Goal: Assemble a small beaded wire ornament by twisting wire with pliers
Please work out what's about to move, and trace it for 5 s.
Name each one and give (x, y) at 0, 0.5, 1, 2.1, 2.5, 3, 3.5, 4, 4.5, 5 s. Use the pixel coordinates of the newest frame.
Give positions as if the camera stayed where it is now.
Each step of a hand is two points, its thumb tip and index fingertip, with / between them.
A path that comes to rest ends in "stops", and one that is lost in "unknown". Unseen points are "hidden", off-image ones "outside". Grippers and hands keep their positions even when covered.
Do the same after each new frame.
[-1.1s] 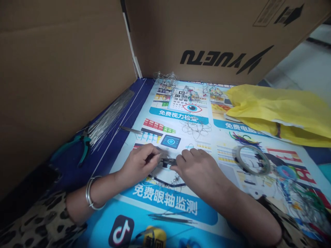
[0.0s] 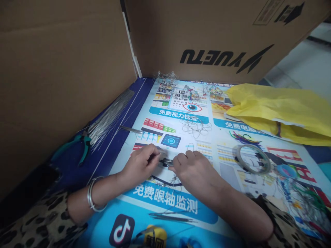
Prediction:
dark needle-nose pliers: (169, 163) (170, 162) (170, 162) (170, 162) (181, 165) (184, 161) stops
beaded silver wire ornament: (165, 172) (165, 172) (166, 172) (166, 173) (168, 171) (174, 171) stops
left hand: (158, 155)/(157, 159) (159, 156)/(163, 157) (158, 156)/(161, 160) (159, 156)/(162, 159) (158, 153)/(159, 156) (165, 154)/(165, 157) (168, 154)/(170, 156) (165, 154)/(167, 159) (166, 156)/(170, 159) (167, 154)/(172, 155)
right hand: (174, 165)/(180, 168) (173, 167)/(180, 166) (173, 167)/(180, 167) (173, 167)/(180, 166) (184, 169)/(192, 169) (188, 165)/(194, 166) (187, 162)/(194, 163) (190, 162)/(193, 166) (191, 162)/(193, 165) (187, 161)/(193, 163)

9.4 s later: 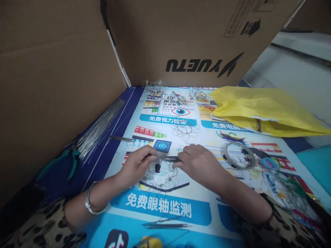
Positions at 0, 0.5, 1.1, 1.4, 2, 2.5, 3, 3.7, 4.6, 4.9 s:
dark needle-nose pliers: (174, 159) (172, 162) (172, 162) (170, 162) (170, 162) (175, 154) (193, 153) (188, 153) (190, 149) (183, 152)
left hand: (155, 155)/(157, 158) (157, 159)/(161, 162) (158, 160)/(160, 164) (157, 160)/(158, 163) (157, 162)/(160, 165) (152, 155)/(155, 155) (153, 151)/(155, 150) (152, 151)/(155, 151) (152, 151)/(155, 150) (153, 152)/(157, 148)
right hand: (175, 164)/(183, 163) (173, 168)/(181, 164) (173, 169)/(181, 164) (173, 168)/(180, 165) (172, 167)/(179, 165) (178, 159)/(185, 156) (194, 156)/(202, 155) (189, 158)/(196, 155) (191, 153)/(200, 153) (183, 157)/(191, 157)

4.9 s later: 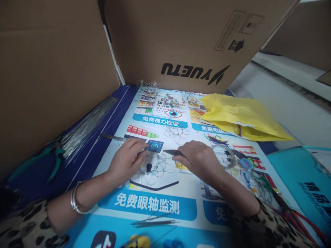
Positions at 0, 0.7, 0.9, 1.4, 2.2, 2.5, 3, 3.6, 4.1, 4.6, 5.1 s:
dark needle-nose pliers: (174, 152) (166, 163) (163, 166) (167, 160) (158, 164) (169, 155) (165, 152) (163, 152) (159, 153) (157, 153) (156, 153)
left hand: (145, 152)/(149, 148) (153, 165)/(158, 158) (154, 166)/(156, 163) (145, 157)/(141, 160) (148, 163)/(145, 168) (137, 156)/(141, 153) (140, 150)/(142, 149) (146, 153)/(148, 156) (145, 151)/(148, 154) stops
right hand: (174, 157)/(181, 157) (164, 168)/(171, 165) (162, 172)/(169, 169) (166, 162)/(171, 171) (159, 169)/(166, 183) (168, 159)/(172, 165) (166, 157)/(173, 156) (163, 157)/(170, 156) (160, 157)/(167, 155) (158, 157)/(164, 152) (158, 158)/(164, 154)

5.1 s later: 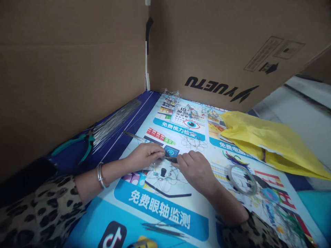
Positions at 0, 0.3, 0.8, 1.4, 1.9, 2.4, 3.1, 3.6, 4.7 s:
dark needle-nose pliers: (173, 160) (171, 159) (174, 159) (174, 160) (172, 161) (183, 160) (178, 164) (177, 165) (175, 167)
left hand: (163, 154)/(165, 157) (163, 153)/(165, 157) (162, 154)/(166, 154) (161, 155)/(164, 156) (161, 157)/(166, 159) (161, 157)/(164, 159) (159, 158)/(165, 159) (161, 159)/(159, 164) (161, 167)/(158, 171)
right hand: (174, 164)/(180, 162) (173, 164)/(178, 161) (174, 164)/(181, 163) (173, 164)/(181, 164) (172, 166)/(178, 164) (182, 164)/(187, 164) (181, 168)/(186, 168) (180, 169)/(186, 170) (179, 170)/(184, 170)

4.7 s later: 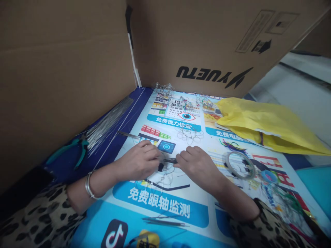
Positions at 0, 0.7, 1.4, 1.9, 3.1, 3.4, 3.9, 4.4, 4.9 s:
dark needle-nose pliers: (172, 161) (172, 161) (175, 157) (183, 143) (167, 162) (168, 162) (168, 162) (170, 161) (171, 160)
left hand: (156, 163)/(154, 167) (157, 165)/(159, 170) (157, 157)/(159, 159) (157, 154)/(160, 156) (158, 151)/(157, 157) (158, 152)/(159, 157) stops
right hand: (176, 164)/(180, 163) (175, 164)/(181, 163) (177, 161)/(181, 161) (183, 149)/(182, 151) (170, 168)/(175, 167) stops

